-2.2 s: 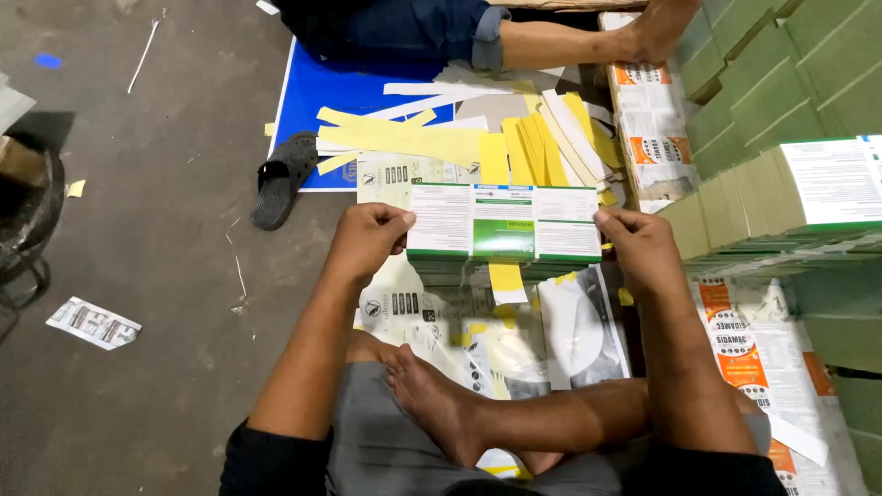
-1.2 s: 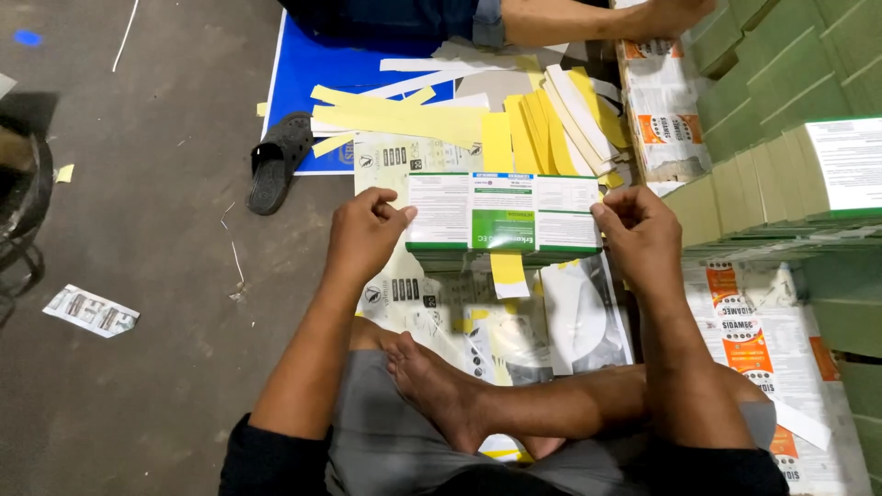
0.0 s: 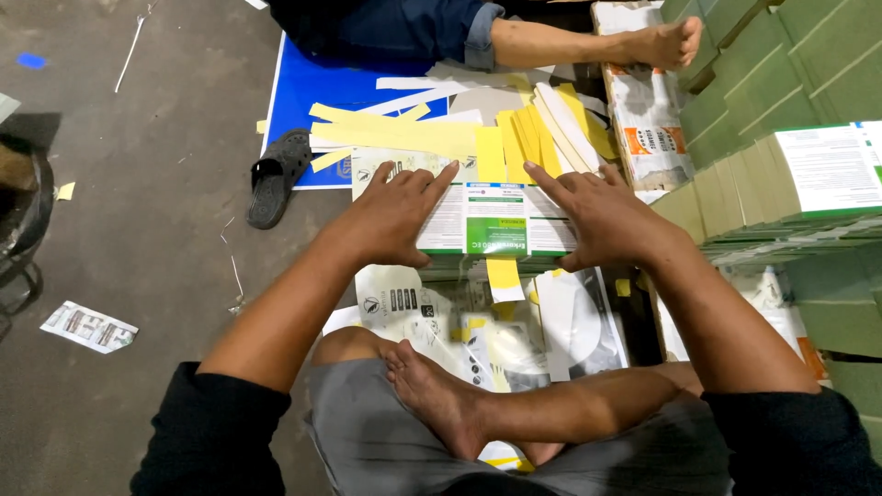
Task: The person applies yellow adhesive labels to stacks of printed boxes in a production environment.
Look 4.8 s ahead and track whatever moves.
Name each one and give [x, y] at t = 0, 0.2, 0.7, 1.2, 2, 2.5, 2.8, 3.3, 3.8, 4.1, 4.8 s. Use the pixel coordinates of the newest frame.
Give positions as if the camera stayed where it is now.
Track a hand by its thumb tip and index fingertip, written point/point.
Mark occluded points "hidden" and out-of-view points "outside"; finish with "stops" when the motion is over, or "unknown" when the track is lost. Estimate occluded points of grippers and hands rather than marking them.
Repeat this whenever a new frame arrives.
yellow and white adhesive strip: [503, 277] [503, 277] [503, 277] [491, 156] [498, 151] [495, 201] [494, 201] [494, 204] [491, 210] [492, 219] [494, 216]
left hand: [420, 272]/[451, 163] [427, 283]/[456, 163] [464, 260]/[469, 229] [464, 259]/[467, 230] [464, 259]/[465, 231] [467, 256]/[462, 235] [467, 253]/[465, 234] [466, 253]/[474, 218] [463, 261]/[473, 229] [449, 256]/[478, 230] [452, 257]/[473, 221]
right hand: [569, 271]/[529, 163] [570, 270]/[531, 162] [561, 277]/[530, 156] [490, 159]/[526, 91] [500, 152]/[507, 128] [510, 231]/[506, 218] [505, 234]/[501, 223] [511, 247]/[503, 229] [502, 278]/[508, 274] [500, 230]/[512, 221] [498, 225]/[511, 219]

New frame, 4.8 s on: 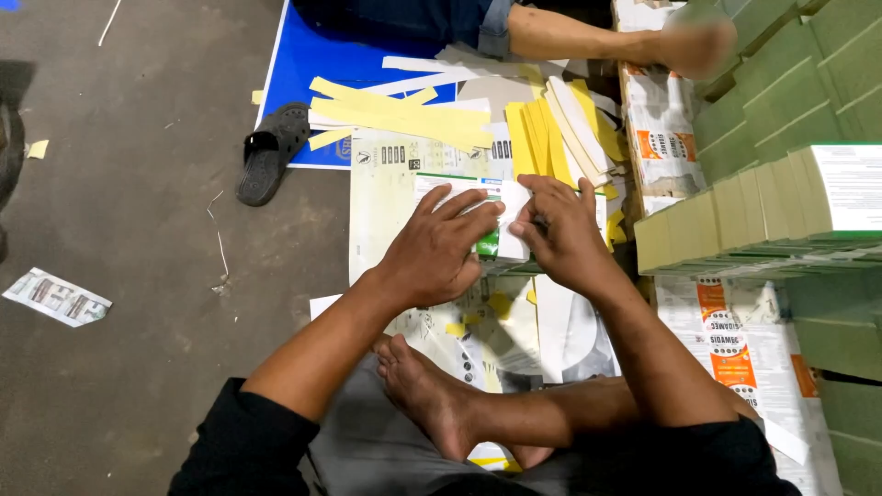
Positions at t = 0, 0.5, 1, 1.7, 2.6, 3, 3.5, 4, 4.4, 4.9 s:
yellow and white adhesive strip: hidden hidden hidden hidden [643, 246] [523, 203] [484, 214] [476, 180] [481, 208] [443, 209]
left hand: [467, 259]/[492, 224] [467, 274]/[509, 232] [464, 264]/[498, 224] [475, 316]/[478, 269] [577, 361]/[577, 361] [504, 307]/[500, 297] [496, 285]/[496, 280] [489, 280]/[493, 272] [495, 285]/[497, 276] [504, 293]/[504, 283]
right hand: [515, 229]/[529, 224] [514, 216]/[535, 179] [603, 206]/[603, 193] [559, 270]/[563, 264] [676, 212]/[662, 195] [516, 300]/[520, 281] [506, 283]/[513, 256] [510, 281]/[519, 256] [510, 281]/[524, 261] [510, 283]/[528, 277]

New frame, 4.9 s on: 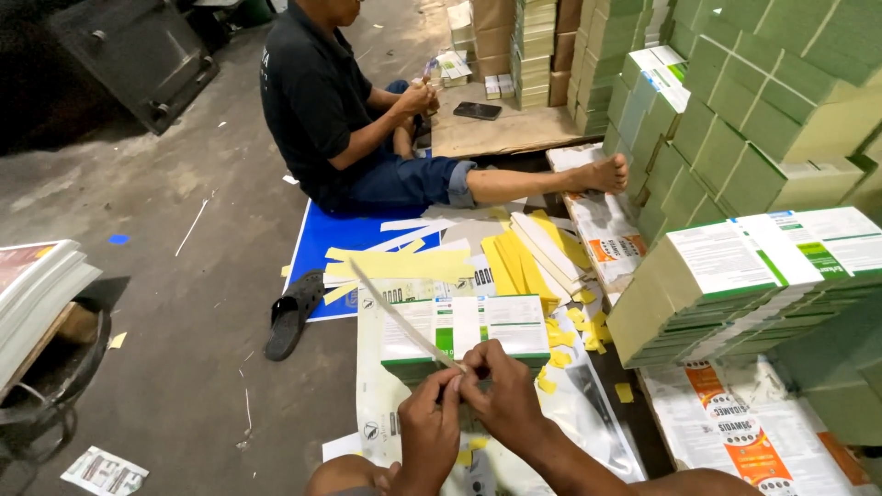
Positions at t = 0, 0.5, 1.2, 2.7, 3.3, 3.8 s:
yellow and white adhesive strip: [398, 321] [436, 293] [424, 311] [459, 321] [466, 321] [460, 328]
left hand: [456, 380]/[457, 373] [451, 375]/[452, 373] [449, 378]/[450, 370] [451, 355]/[459, 370] [454, 374]/[464, 391] [450, 402]/[459, 417]
right hand: [462, 372]/[475, 363] [453, 374]/[467, 362] [462, 367]/[460, 357] [558, 303]/[568, 292] [503, 351]/[481, 322] [487, 365]/[465, 341]

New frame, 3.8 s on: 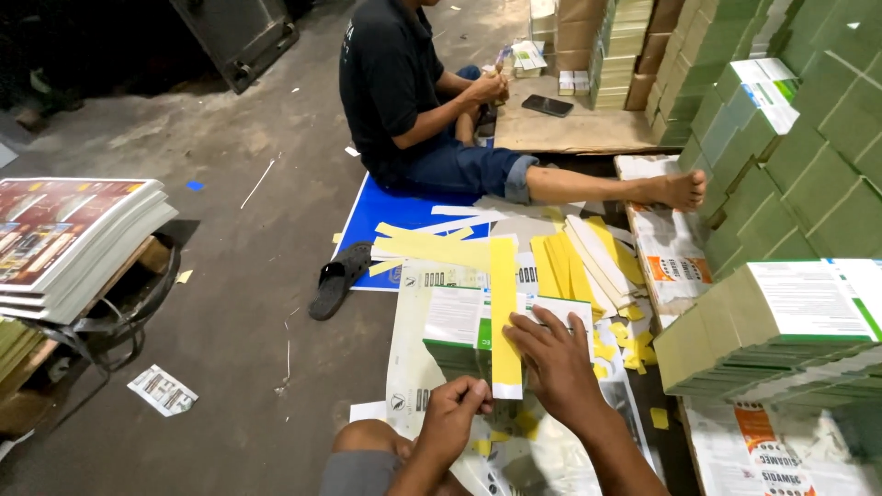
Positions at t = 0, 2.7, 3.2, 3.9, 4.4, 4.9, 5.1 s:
bundle of green and white printed sheets: hidden outside outside [588, 473] [570, 433] [554, 347] [552, 307]
left hand: [484, 384]/[491, 401] outside outside [527, 444]/[546, 427] [462, 413]/[487, 377] [455, 346]/[469, 320] [454, 316]/[466, 283]
right hand: [527, 356]/[509, 329] outside outside outside/[587, 471] [697, 431]/[675, 394] [640, 376]/[634, 353] [631, 334]/[628, 314]

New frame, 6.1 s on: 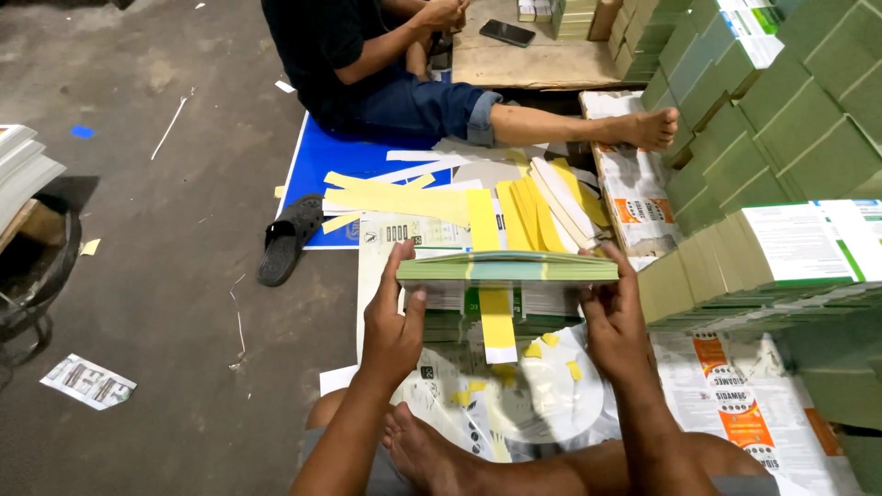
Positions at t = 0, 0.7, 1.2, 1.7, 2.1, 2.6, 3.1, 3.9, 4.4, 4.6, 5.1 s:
bundle of green and white printed sheets: [506, 270] [505, 263] [510, 264] [506, 265] [514, 268] [513, 271] [504, 271] [514, 254] [503, 267] [504, 265] [492, 278]
left hand: [420, 287]/[403, 241] [419, 278]/[399, 240] [416, 282]/[398, 248] [421, 290]/[394, 251] [415, 284]/[399, 254] [412, 288]/[405, 259] [412, 291]/[412, 248] [414, 272]/[410, 247] [414, 270]/[411, 255] [411, 267]/[406, 255] [409, 273]/[406, 272]
right hand: [584, 292]/[604, 246] [581, 276]/[594, 243] [596, 280]/[600, 252] [591, 283]/[610, 244] [598, 281]/[597, 260] [598, 291]/[596, 266] [598, 290]/[600, 248] [608, 272]/[610, 260] [595, 266]/[589, 249] [601, 259]/[598, 246] [580, 270]/[578, 263]

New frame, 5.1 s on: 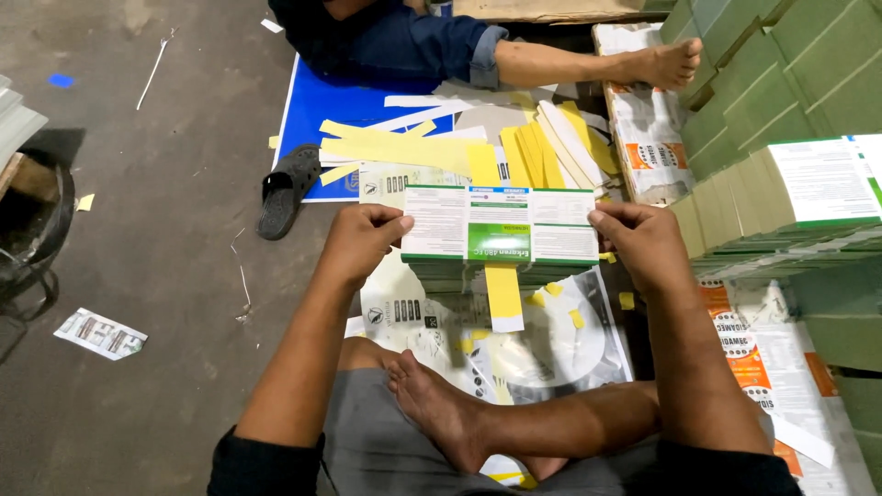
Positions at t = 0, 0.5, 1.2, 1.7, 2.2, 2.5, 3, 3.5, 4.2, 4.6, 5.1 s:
yellow and white adhesive strip: [503, 291] [503, 291] [503, 291] [503, 291] [503, 291] [503, 291] [503, 291] [503, 291] [503, 291] [503, 291] [495, 162]
left hand: [411, 220]/[407, 220] [417, 216]/[402, 179] [415, 277]/[446, 169] [427, 301]/[446, 166] [439, 218]/[379, 181] [427, 220]/[375, 183] [433, 287]/[443, 169] [420, 276]/[443, 167] [458, 275]/[470, 206] [457, 275]/[473, 205] [461, 276]/[484, 205]
right hand: [593, 217]/[591, 210] [568, 236]/[596, 162] [573, 284]/[523, 174] [566, 285]/[559, 157] [577, 225]/[622, 172] [579, 220]/[638, 162] [563, 299]/[551, 179] [573, 278]/[536, 161] [534, 216]/[542, 124] [487, 172]/[504, 103] [493, 154]/[502, 130]

